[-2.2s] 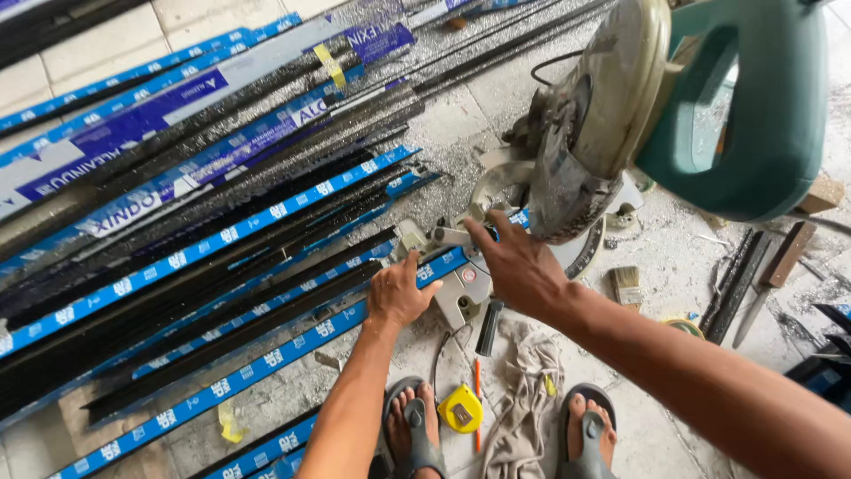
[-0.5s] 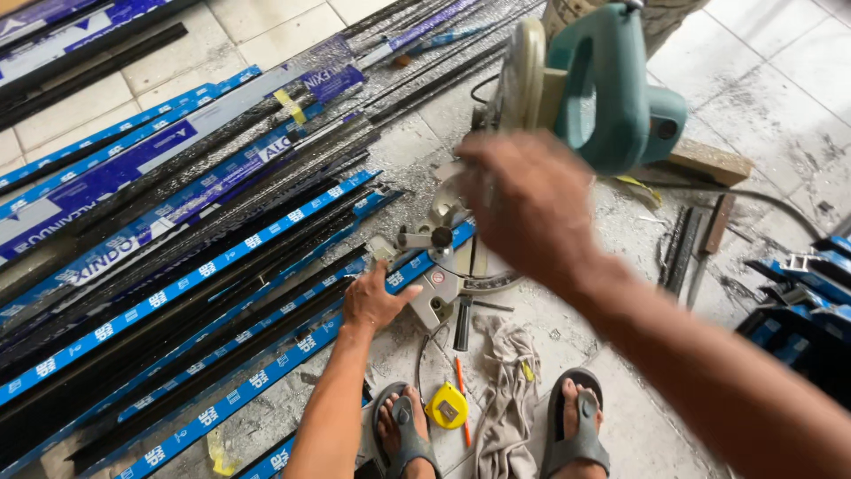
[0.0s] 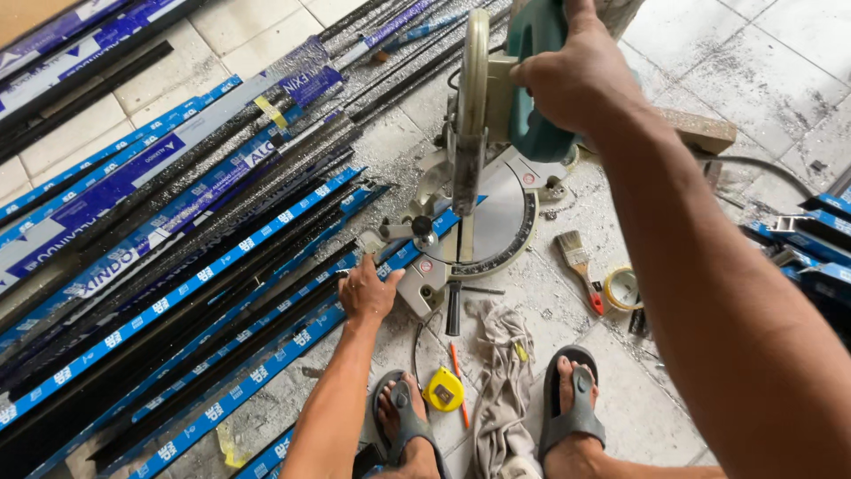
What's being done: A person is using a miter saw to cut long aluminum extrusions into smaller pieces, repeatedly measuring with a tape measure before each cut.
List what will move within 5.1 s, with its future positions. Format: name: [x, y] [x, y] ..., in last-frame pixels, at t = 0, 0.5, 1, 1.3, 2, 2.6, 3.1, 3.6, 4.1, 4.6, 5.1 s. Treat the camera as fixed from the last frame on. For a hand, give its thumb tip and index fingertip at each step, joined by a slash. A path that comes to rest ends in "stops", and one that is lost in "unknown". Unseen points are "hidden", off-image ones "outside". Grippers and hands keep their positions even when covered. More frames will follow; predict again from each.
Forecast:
teal miter saw: [508, 100] [502, 155] [500, 175] [501, 175] [500, 180] [498, 181] [497, 185] [496, 196] [495, 199] [494, 203] [501, 184]
right hand: [521, 79]/[554, 15] [502, 221]/[535, 137] [496, 255]/[527, 184] [495, 257]/[524, 187] [492, 260]/[521, 194] [493, 261]/[523, 196] [492, 269]/[520, 209] [490, 281]/[515, 233] [489, 284]/[514, 241] [488, 288]/[511, 251] [490, 270]/[515, 219]

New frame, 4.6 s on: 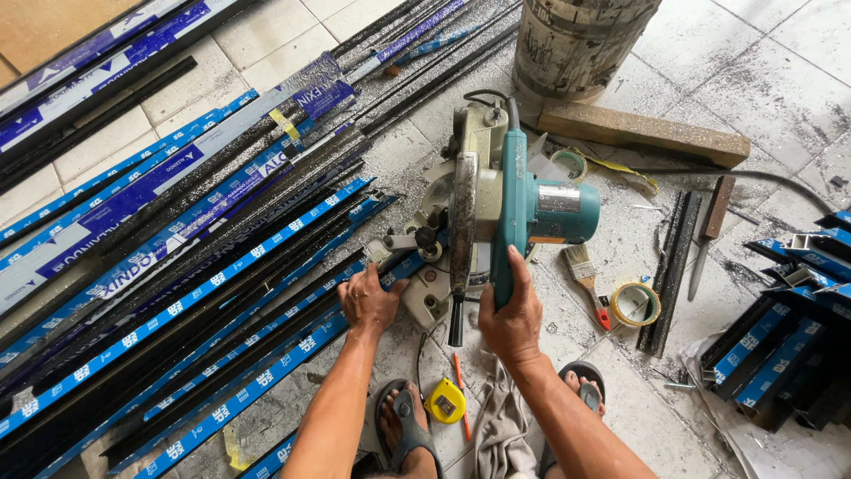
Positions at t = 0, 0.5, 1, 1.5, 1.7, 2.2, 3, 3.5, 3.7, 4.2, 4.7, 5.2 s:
teal miter saw: [499, 210] [502, 192] [507, 126] [523, 108] [523, 108] [523, 108] [507, 131] [504, 174] [506, 190] [497, 202] [498, 212] [500, 153]
long black aluminum extrusion with blue film: [300, 346] [299, 344] [306, 341] [324, 332] [330, 332] [335, 329] [299, 354] [263, 376] [245, 392] [235, 399] [243, 396] [262, 379]
small blue aluminum offcut: hidden hidden [477, 221] [499, 227] [544, 273] outside hidden hidden hidden hidden hidden hidden
right hand: [490, 295]/[513, 258] [491, 276]/[516, 226] [575, 107]/[597, 63] [484, 237]/[501, 232] [536, 286]/[556, 286] outside [515, 119]/[521, 29] [496, 217]/[511, 141] [493, 241]/[510, 173] [485, 274]/[504, 217] [481, 292]/[501, 255] [491, 183]/[524, 61]

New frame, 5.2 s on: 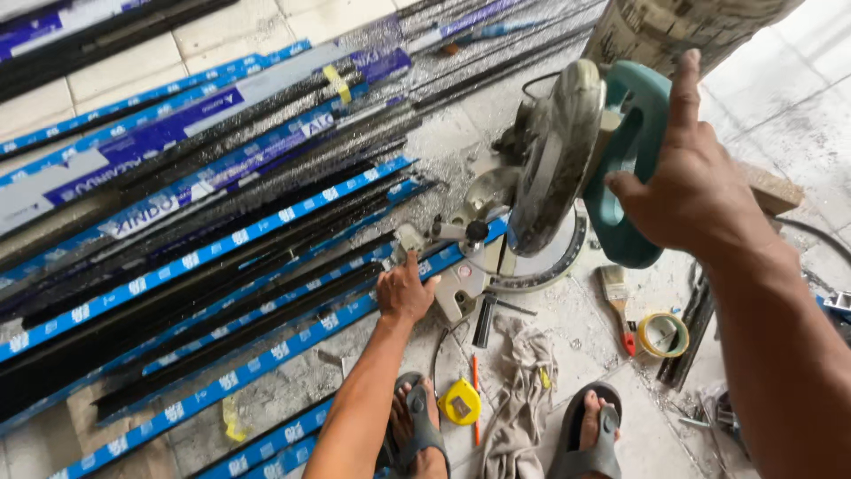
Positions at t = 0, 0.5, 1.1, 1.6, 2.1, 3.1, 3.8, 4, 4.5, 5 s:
teal miter saw: [596, 160] [612, 122] stops
long black aluminum extrusion with blue film: [277, 351] [263, 360] [238, 372] [254, 366] [313, 358] [326, 362] [344, 348] [353, 345] [350, 331] [343, 335]
orange pencil: [476, 398] [476, 398] [476, 398] [476, 398] [476, 398] [476, 398] [476, 398] [476, 398] [484, 403] [467, 414]
left hand: [438, 286]/[412, 259] [435, 290]/[412, 267] [433, 290]/[415, 266] [435, 292]/[412, 269] [448, 319]/[430, 298] [402, 347]/[388, 332] [326, 381]/[336, 338] [342, 370]/[363, 322] [396, 332]/[370, 316] [414, 335]/[378, 300]
right hand: [610, 190]/[689, 64] [508, 225]/[489, 205] [463, 250]/[468, 235] [474, 257]/[470, 250] [524, 327]/[504, 321] [477, 307]/[467, 282] [541, 310]/[535, 303] [500, 380]/[489, 378] [493, 409]/[497, 399] [489, 410]/[475, 386]

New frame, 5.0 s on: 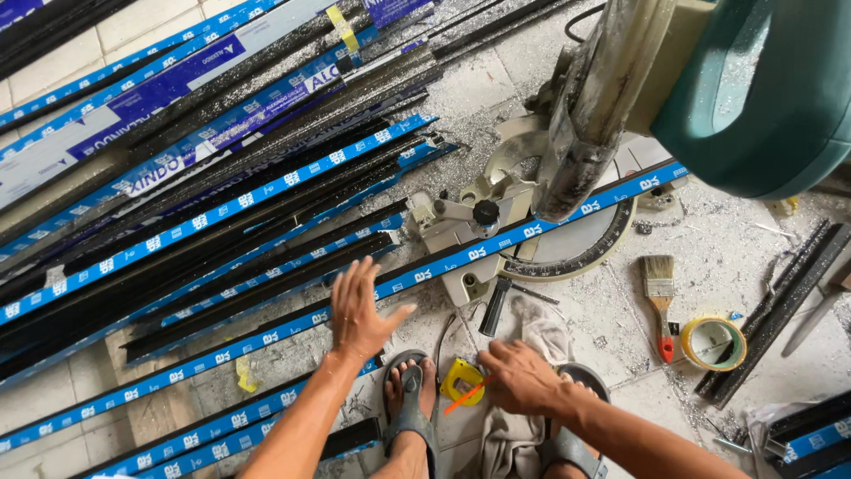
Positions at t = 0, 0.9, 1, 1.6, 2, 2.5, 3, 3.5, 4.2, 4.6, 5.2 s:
yellow tape measure: [463, 383] [445, 389] [440, 379] [292, 383] [377, 376] [349, 366] [356, 352] stops
orange pencil: [467, 397] [483, 337] [483, 308] [776, 227] [635, 232] [624, 221] [655, 201] [584, 272] [481, 266] [474, 267] [472, 263]
left hand: [414, 313]/[379, 272] [466, 369]/[479, 364] [461, 367]/[475, 351] [338, 358]/[337, 376] [405, 339]/[395, 347] [369, 326]/[331, 298] [372, 313]/[341, 291] [368, 314]/[342, 292] [365, 311]/[341, 290] stops
right hand: [491, 395]/[480, 368] [467, 376]/[465, 360] [480, 347]/[475, 357] [718, 235]/[726, 242] [603, 239]/[596, 247] [604, 222]/[601, 225] [618, 224]/[613, 227] [560, 246]/[531, 258] [441, 286]/[437, 285] stops

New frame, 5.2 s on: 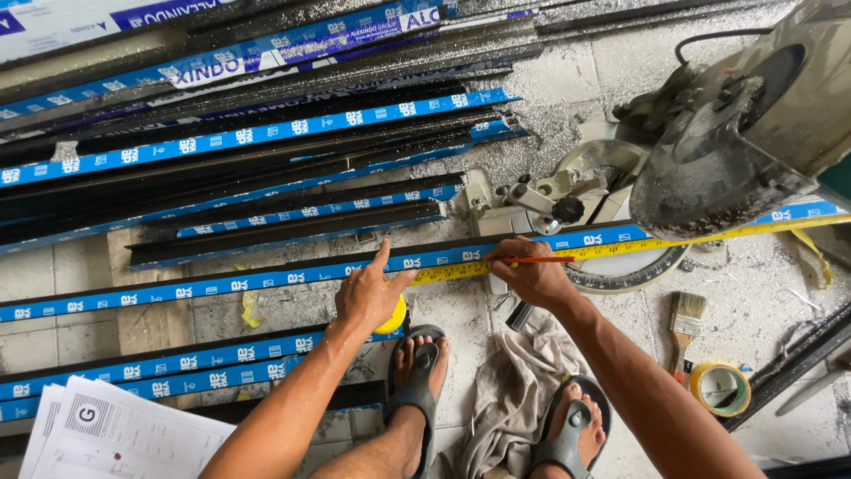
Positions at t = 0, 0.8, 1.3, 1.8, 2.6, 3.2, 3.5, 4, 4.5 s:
long black aluminum extrusion with blue film: [406, 259] [406, 259] [406, 259] [406, 259] [406, 259] [404, 263] [402, 265] [396, 264] [376, 263]
yellow tape measure: [391, 314] [391, 312] [382, 318] [478, 360] [482, 381] [500, 384] stops
orange pencil: [535, 259] [535, 258] [574, 330] [635, 349] [542, 377] [539, 408] [540, 410] [540, 409] [535, 405]
left hand: [410, 280]/[387, 250] [409, 280]/[386, 252] [411, 291]/[388, 252] [524, 338]/[502, 345] [514, 343]/[492, 345] [437, 254]/[421, 256] [420, 258]/[398, 267] [380, 298]/[355, 266] [492, 265]/[465, 224]
right hand: [489, 276]/[485, 272] [488, 275]/[483, 271] [525, 292]/[510, 287] [583, 315]/[577, 312] [503, 386]/[499, 371] [522, 395]/[522, 370] [523, 396]/[523, 372] [523, 395]/[524, 370] [534, 395]/[528, 357]

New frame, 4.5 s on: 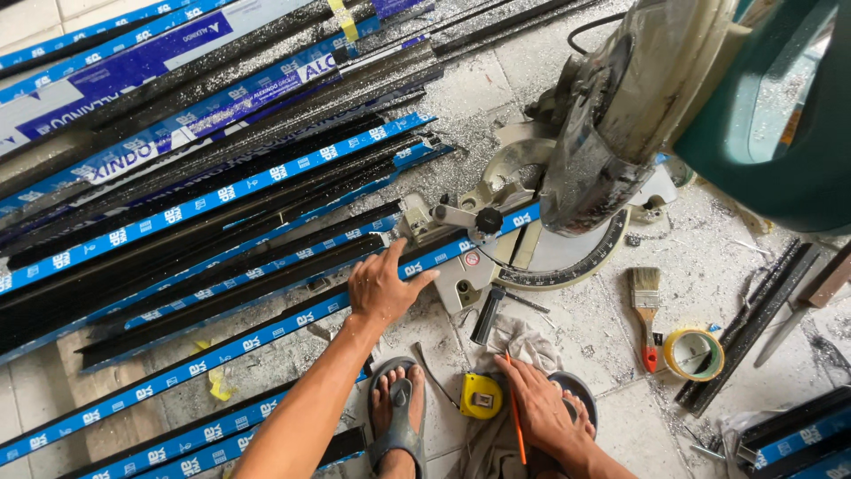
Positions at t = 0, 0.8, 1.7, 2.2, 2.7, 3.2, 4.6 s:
teal miter saw: [685, 106] [685, 106] [647, 191] [645, 187] [641, 194] [642, 179] [714, 83]
long black aluminum extrusion with blue film: [332, 303] [334, 294] [274, 320] [275, 320] [276, 322] [276, 316] [330, 296]
orange pencil: [516, 410] [504, 392] stops
left hand: [437, 283]/[405, 247] [446, 266]/[416, 233] [444, 263]/[418, 239] [449, 261]/[420, 235] [451, 261]/[419, 234] [449, 258]/[417, 230] [450, 259]/[419, 240]
right hand: [512, 400]/[498, 363] outside [589, 305]/[671, 252] [583, 306]/[649, 262] [585, 306]/[648, 260] [617, 284]/[723, 202] [468, 230]/[499, 227]

